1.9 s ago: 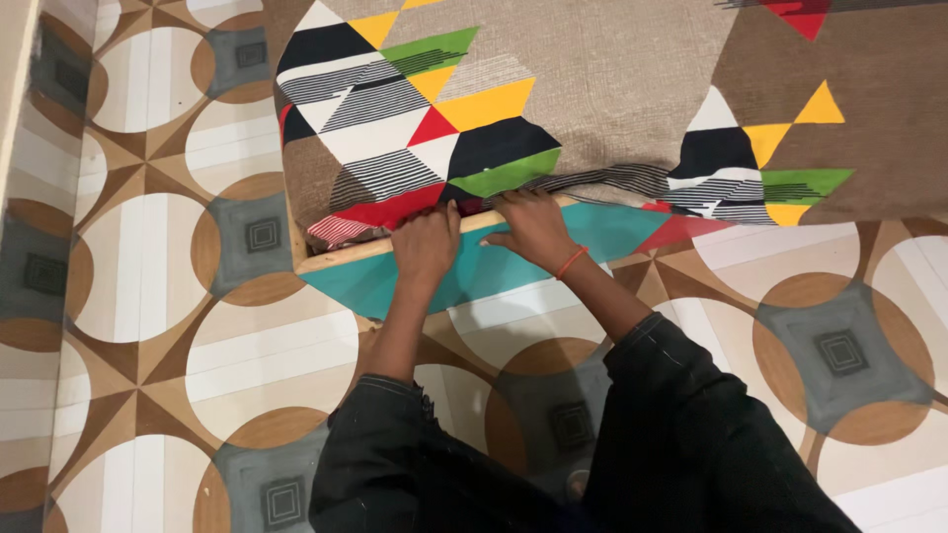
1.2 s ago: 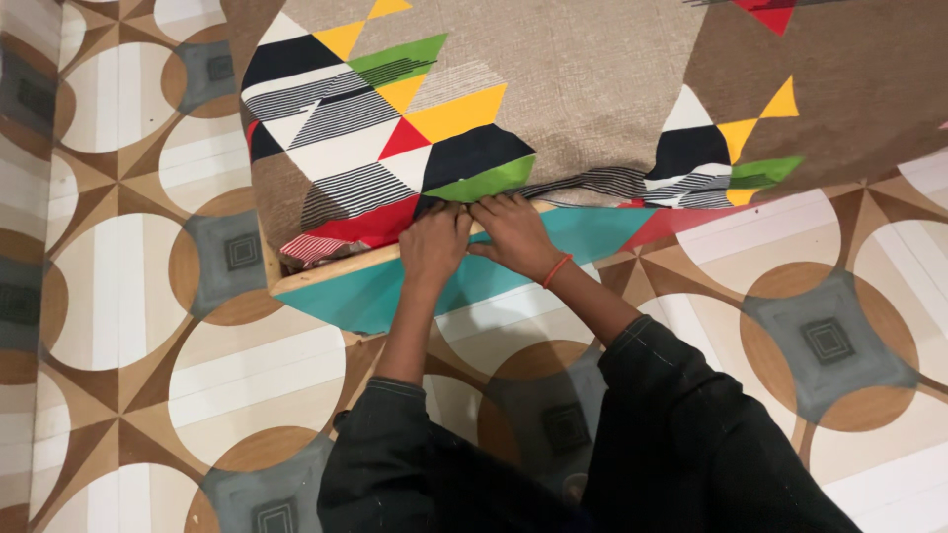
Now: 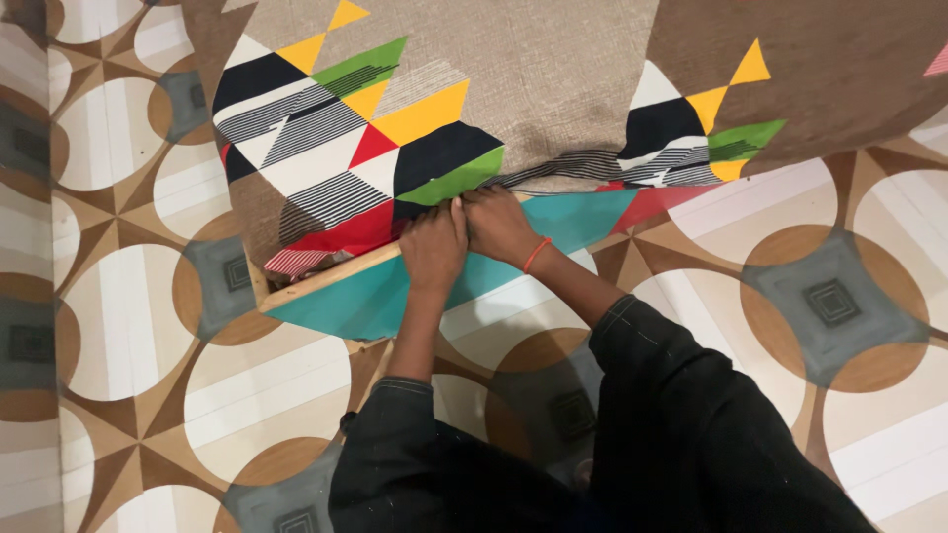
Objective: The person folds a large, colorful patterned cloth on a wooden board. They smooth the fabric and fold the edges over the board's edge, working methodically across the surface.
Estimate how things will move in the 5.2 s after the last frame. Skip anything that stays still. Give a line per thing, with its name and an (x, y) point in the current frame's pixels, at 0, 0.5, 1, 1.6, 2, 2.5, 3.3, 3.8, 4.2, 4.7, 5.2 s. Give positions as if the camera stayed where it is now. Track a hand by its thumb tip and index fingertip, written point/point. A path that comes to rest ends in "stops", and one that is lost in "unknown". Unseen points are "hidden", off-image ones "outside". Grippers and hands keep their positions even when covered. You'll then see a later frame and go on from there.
left hand: (458, 202)/(451, 212) (462, 205)/(453, 219) (492, 203)/(480, 201) (488, 207)/(477, 209) (480, 209)/(482, 196) (480, 192)/(431, 157) (481, 211)/(474, 192) (479, 201)/(467, 208) (474, 200)/(462, 208) (499, 164)/(490, 123) (506, 195)/(500, 172)
right hand: (460, 228)/(460, 214) (483, 246)/(494, 205) (492, 220)/(493, 206) (512, 210)/(486, 189) (499, 187)/(481, 151) (504, 188)/(487, 154) (483, 184)/(480, 160) (486, 193)/(490, 186) (481, 193)/(491, 194) (482, 210)/(489, 197) (505, 212)/(503, 197)

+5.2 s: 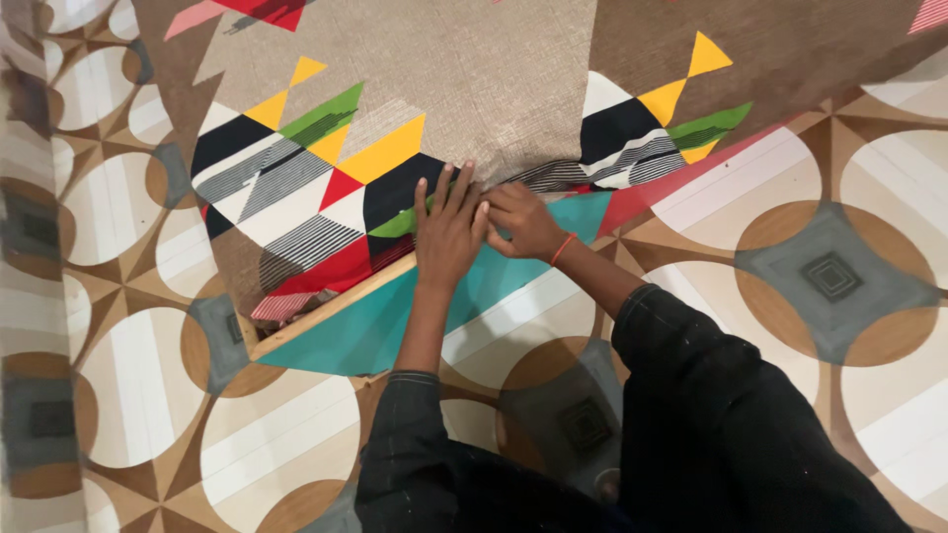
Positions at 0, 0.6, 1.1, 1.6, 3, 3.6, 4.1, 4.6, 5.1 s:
left hand: (484, 206)/(475, 186) (494, 213)/(478, 204) (485, 209)/(476, 201) (482, 185)/(457, 134) (492, 226)/(469, 204) (487, 228)/(468, 203) (473, 222)/(460, 220) (472, 206)/(461, 207) (475, 209)/(468, 210)
right hand: (486, 223)/(480, 208) (504, 186)/(491, 157) (499, 193)/(493, 175) (495, 200)/(491, 178) (513, 172)/(497, 138) (475, 204)/(479, 199) stops

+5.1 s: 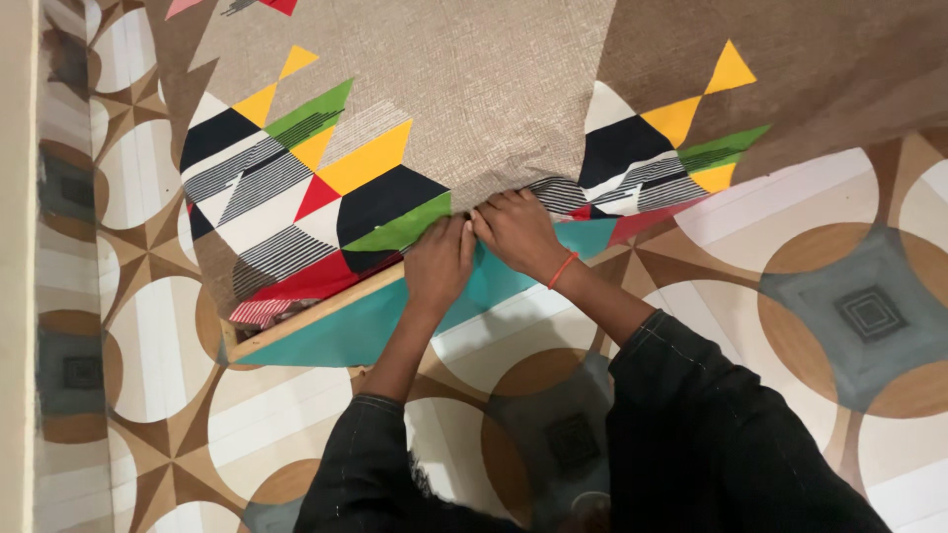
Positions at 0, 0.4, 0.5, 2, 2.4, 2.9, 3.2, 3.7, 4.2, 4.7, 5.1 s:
brown bedsheet with colorful geometric pattern: (579, 87) (587, 72) (587, 70) (565, 103) (549, 110) (559, 104) (584, 99) (564, 103) (541, 85) (530, 90) (525, 94)
left hand: (469, 225)/(464, 224) (468, 209)/(460, 220) (467, 203)/(461, 219) (426, 229)/(415, 240) (425, 234)/(414, 245) (429, 233)/(420, 247) (456, 212)/(444, 213) (492, 172)/(479, 140) (489, 183)/(480, 192) (479, 183)/(474, 192) (478, 172)/(473, 199)
right hand: (473, 218)/(479, 211) (478, 203)/(485, 205) (477, 202)/(483, 204) (467, 213)/(477, 210) (463, 220)/(472, 219) (463, 218)/(473, 219) (470, 219)/(482, 222) (489, 236)/(488, 213) (493, 223)/(484, 198) (487, 213)/(484, 204) (490, 212)/(487, 205)

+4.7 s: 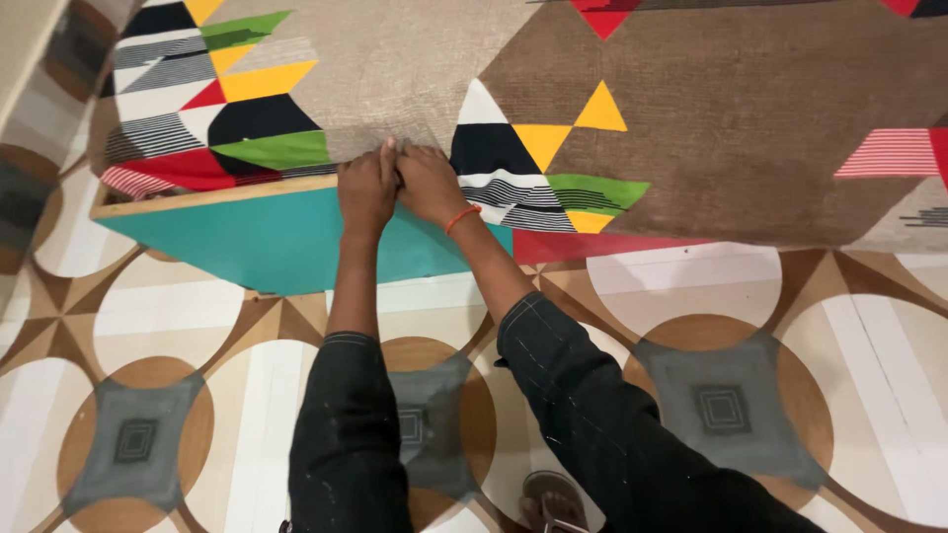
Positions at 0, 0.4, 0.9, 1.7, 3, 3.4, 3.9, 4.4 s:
brown bedsheet with colorful geometric pattern: (467, 83) (464, 86) (476, 88) (475, 91) (485, 97) (478, 92) (485, 94) (477, 93)
left hand: (389, 148)/(391, 158) (393, 139)/(391, 165) (399, 151)/(399, 164) (401, 155)/(405, 172) (408, 184)/(407, 182) (349, 151)/(352, 166) (387, 161)/(380, 182) (387, 137)/(384, 140)
right hand: (398, 182)/(399, 173) (399, 182)/(400, 174) (406, 183)/(411, 185) (407, 192)/(412, 177) (385, 182)/(385, 162) (389, 197)/(394, 174) (393, 188)/(398, 177) (404, 182)/(419, 175)

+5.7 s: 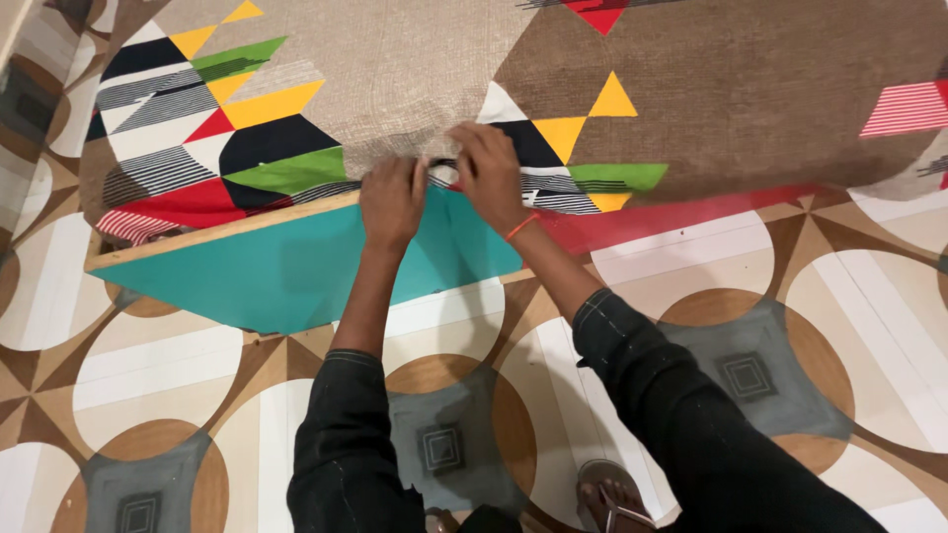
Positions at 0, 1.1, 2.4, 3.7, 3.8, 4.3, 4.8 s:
left hand: (426, 161)/(414, 170) (423, 145)/(420, 123) (442, 140)/(411, 99) (435, 150)/(429, 160) (436, 148)/(432, 150) (416, 150)/(412, 157) (431, 152)/(421, 164)
right hand: (464, 153)/(454, 133) (455, 163)/(444, 144) (446, 141)/(446, 99) (435, 148)/(429, 128) (433, 151)/(429, 131) (434, 152)/(438, 154) (443, 163)/(425, 138)

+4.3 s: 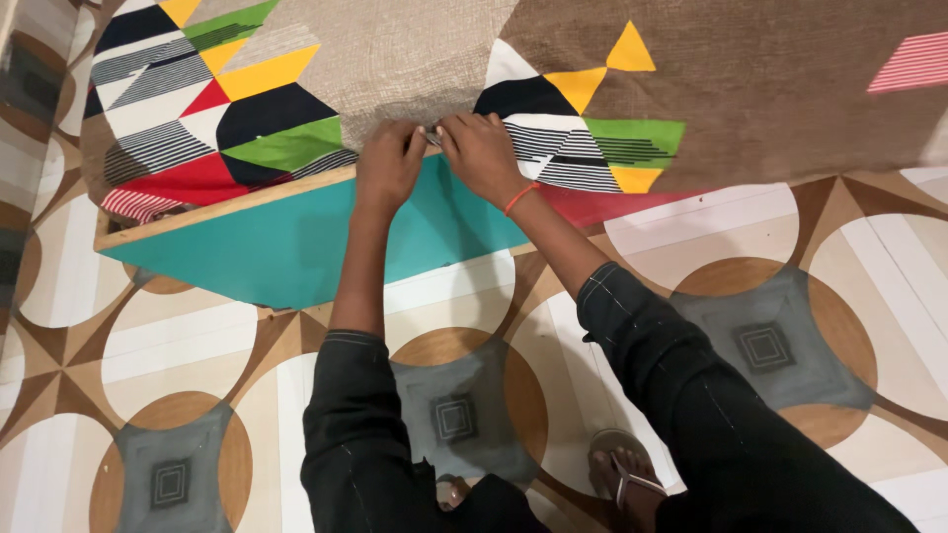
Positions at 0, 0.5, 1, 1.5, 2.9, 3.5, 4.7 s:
left hand: (421, 129)/(417, 137) (437, 131)/(427, 144) (408, 120)/(405, 135) (423, 132)/(412, 151) (388, 128)/(384, 139) (358, 134)/(343, 164) (319, 150)/(313, 163)
right hand: (440, 131)/(444, 133) (449, 142)/(430, 116) (441, 145)/(426, 125) (433, 144)/(435, 137) (424, 132)/(427, 128) (423, 133)/(428, 129) (420, 134)/(431, 138)

